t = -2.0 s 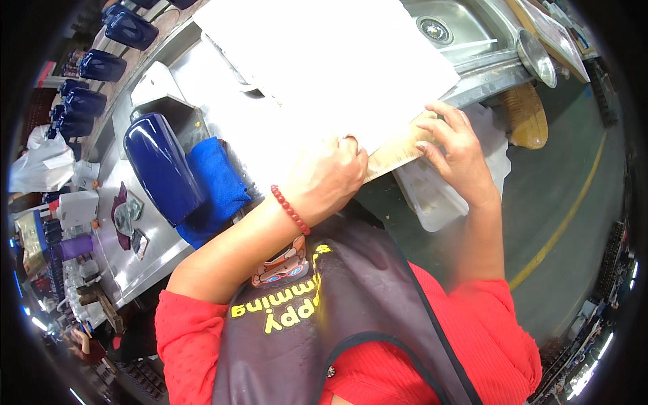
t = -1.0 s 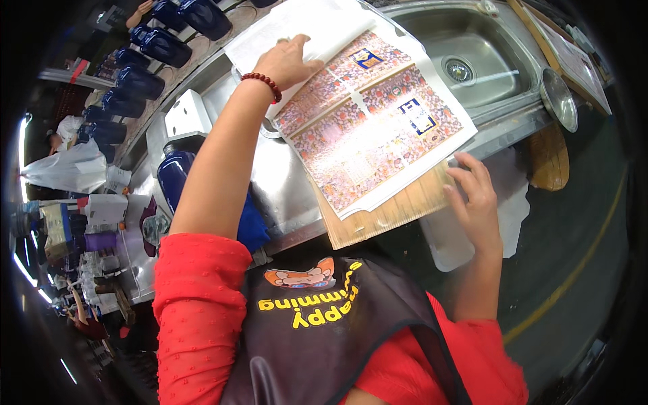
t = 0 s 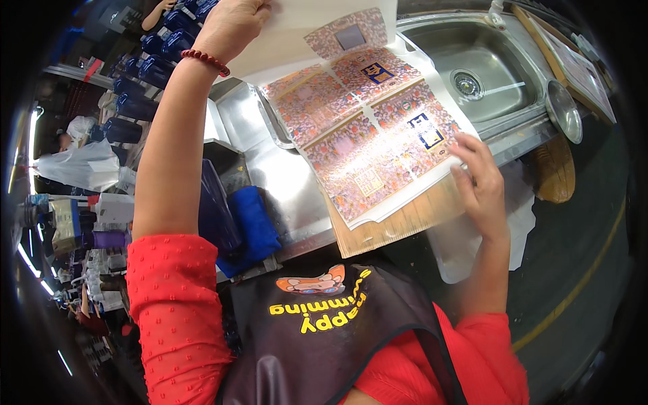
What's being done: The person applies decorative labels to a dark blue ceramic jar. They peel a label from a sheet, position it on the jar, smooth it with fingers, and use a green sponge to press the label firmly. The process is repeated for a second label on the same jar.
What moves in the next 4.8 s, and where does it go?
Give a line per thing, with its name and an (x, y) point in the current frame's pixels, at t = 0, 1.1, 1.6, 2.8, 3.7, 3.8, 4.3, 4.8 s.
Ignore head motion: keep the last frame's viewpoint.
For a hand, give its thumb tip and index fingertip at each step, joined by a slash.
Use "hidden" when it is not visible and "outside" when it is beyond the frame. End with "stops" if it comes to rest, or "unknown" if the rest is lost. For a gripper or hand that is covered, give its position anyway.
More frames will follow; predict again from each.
sheet of floral decals: (364, 132) (364, 132) (364, 132) (369, 129) (355, 101) (357, 98) (350, 95) (372, 114)
white cover paper: (309, 30) (183, 51) (235, 25) hidden hidden hidden hidden hidden
floral label with blue and gold panel: (346, 35) hidden (350, 44) hidden (355, 42) (355, 41) (356, 44) (358, 48)
green scraper: hidden hidden hidden hidden (462, 178) (460, 179) (394, 217) hidden
left hand: (265, 11)/(269, 11) (123, 21)/(132, 17) outside (339, 213)/(342, 201) (404, 194)/(398, 178) (396, 174)/(394, 164) (418, 153)/(414, 140) (359, 46)/(356, 54)
right hand: (456, 167)/(455, 146) outside (405, 55)/(402, 31) (490, 171)/(486, 154) (461, 152)/(464, 119) (459, 153)/(461, 120) (422, 192)/(396, 154) (454, 182)/(450, 157)

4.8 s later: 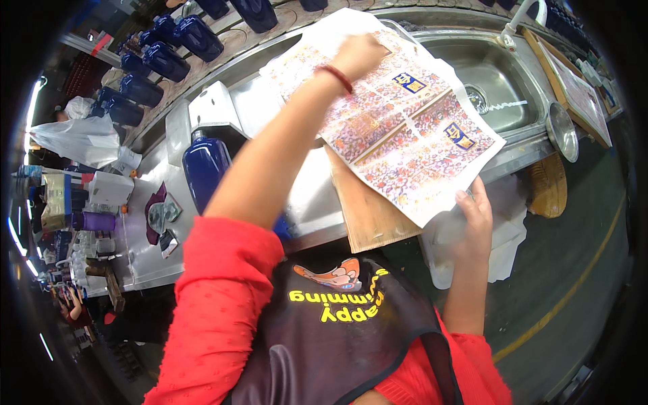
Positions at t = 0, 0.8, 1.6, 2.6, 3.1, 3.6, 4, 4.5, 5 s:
sheet of floral decals: (390, 116) (387, 123) (418, 89) (375, 97) (377, 114) stops
floral label with blue and gold panel: (376, 52) (375, 57) (368, 62) (358, 113) (343, 105) (308, 114) (310, 129) (300, 166) (302, 178)
green scraper: hidden hidden hidden hidden hidden hidden hidden (353, 112) (338, 130)
left hand: (382, 50)/(377, 57) (309, 38)/(307, 36) (317, 77)/(320, 77) (399, 230)/(403, 229) (304, 119)/(303, 129) (273, 105)/(270, 101) (296, 104)/(303, 86) (296, 147)/(290, 132) (283, 159)/(276, 148)
right hand: (463, 186)/(459, 164) (467, 181)/(462, 166) (495, 33)/(480, 24) (352, 8)/(339, 1) (395, 55)/(380, 43) (384, 98)/(377, 84) (329, 102)/(317, 74) (316, 153)/(313, 126) (312, 162)/(318, 146)

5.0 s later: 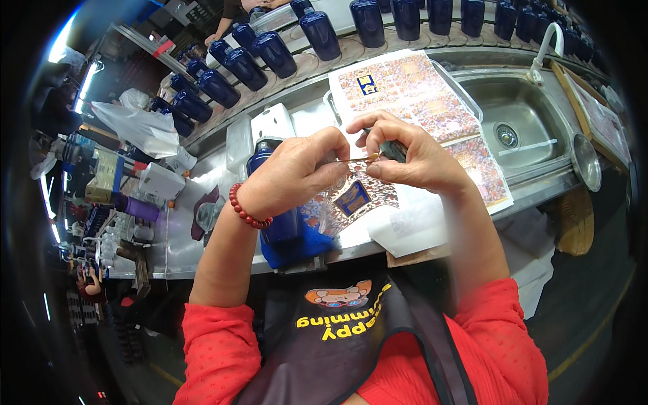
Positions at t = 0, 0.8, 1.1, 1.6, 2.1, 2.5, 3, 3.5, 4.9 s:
dark blue ceramic bottle: (278, 208) (278, 208) (278, 208) (278, 208) (278, 208) (251, 195) (234, 204) (268, 190) (272, 191)
floral label with blue and gold panel: (351, 198) (361, 146) (377, 99) (479, 107) (519, 146) (523, 133) (518, 102) (443, 93) (376, 123)
green scraper: (391, 151) (425, 155) (401, 164) hidden hidden hidden hidden hidden hidden
left hand: (345, 171)/(339, 162) (361, 109)/(356, 102) (378, 33)/(373, 37) (388, 101)/(391, 110) (257, 230)/(234, 200) (295, 240)/(257, 200) (263, 225)/(236, 188) (312, 238)/(293, 199) (276, 233)/(258, 204)
right hand: (368, 175)/(374, 163) (412, 139)/(405, 107) (390, 148)/(393, 110) (497, 101)/(494, 110) (521, 137)/(529, 141) (529, 111)/(536, 111) (515, 70)/(525, 72) (435, 58)/(451, 57) (358, 87)/(384, 80)

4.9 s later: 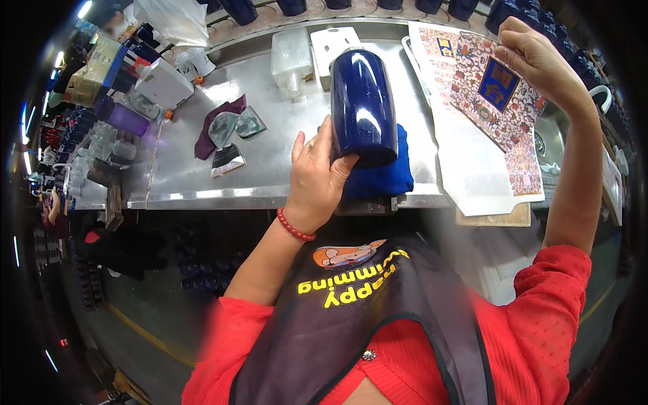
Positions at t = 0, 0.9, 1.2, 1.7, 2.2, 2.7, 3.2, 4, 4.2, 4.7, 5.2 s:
floral label with blue and gold panel: (496, 88) (483, 103) (460, 104) (379, 132) (368, 122) (363, 121) (364, 117) (361, 112) (360, 113) (362, 119) (363, 119)
left hand: (358, 158)/(329, 119) (361, 178)/(366, 121) (396, 144)/(380, 58) (352, 80)/(347, 89) (339, 79)/(342, 89) (328, 71)/(339, 78) (321, 66)/(325, 67) (358, 147)/(340, 91) (361, 151)/(340, 91) (360, 134)/(332, 79) (358, 130)/(332, 76)
right hand: (493, 51)/(508, 59) (483, 78)/(500, 79) (461, 83)/(479, 76) (395, 88)/(404, 83) (380, 81)/(388, 85) (380, 80)/(388, 88) (399, 69)/(398, 68) (377, 150)/(380, 97) (378, 154)/(381, 97) (377, 128)/(381, 81) (377, 117)/(386, 75)

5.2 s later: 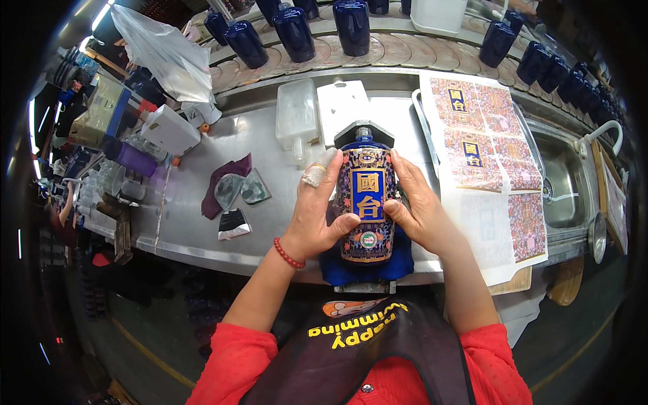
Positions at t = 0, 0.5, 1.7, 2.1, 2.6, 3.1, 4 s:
left hand: (361, 222)/(337, 153) (350, 229)/(332, 167) (358, 240)/(340, 161) (359, 247)/(343, 164) (356, 246)/(339, 162) (357, 224)/(335, 152) (349, 232)/(328, 157)
right hand: (382, 206)/(394, 151) (387, 224)/(397, 164) (385, 238)/(393, 169) (385, 256)/(394, 169) (387, 256)/(399, 164) (379, 236)/(394, 150) (384, 267)/(396, 214)

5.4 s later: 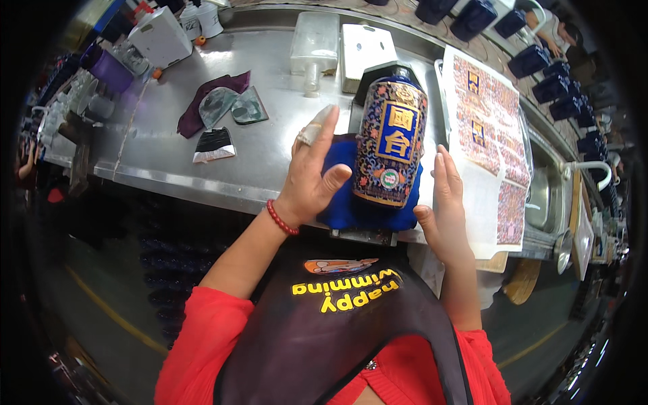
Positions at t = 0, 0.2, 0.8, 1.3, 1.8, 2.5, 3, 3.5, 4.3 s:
green scraper: hidden hidden hidden hidden hidden (431, 128) (436, 177) (400, 226) (435, 145)
left hand: (353, 181)/(337, 112) (372, 199)/(353, 131) (383, 198)/(363, 130) (391, 161)/(369, 92) (391, 160)/(369, 88) (377, 196)/(350, 116) (372, 229)/(376, 167) (366, 214)/(364, 151) (372, 206)/(346, 132)
right hand: (407, 207)/(433, 154) (409, 195)/(432, 142) (410, 200)/(435, 144) (411, 171)/(437, 112) (410, 177)/(434, 108) (424, 134)/(436, 124) (426, 186)/(431, 175) (408, 227)/(405, 215) (431, 132)/(430, 134)

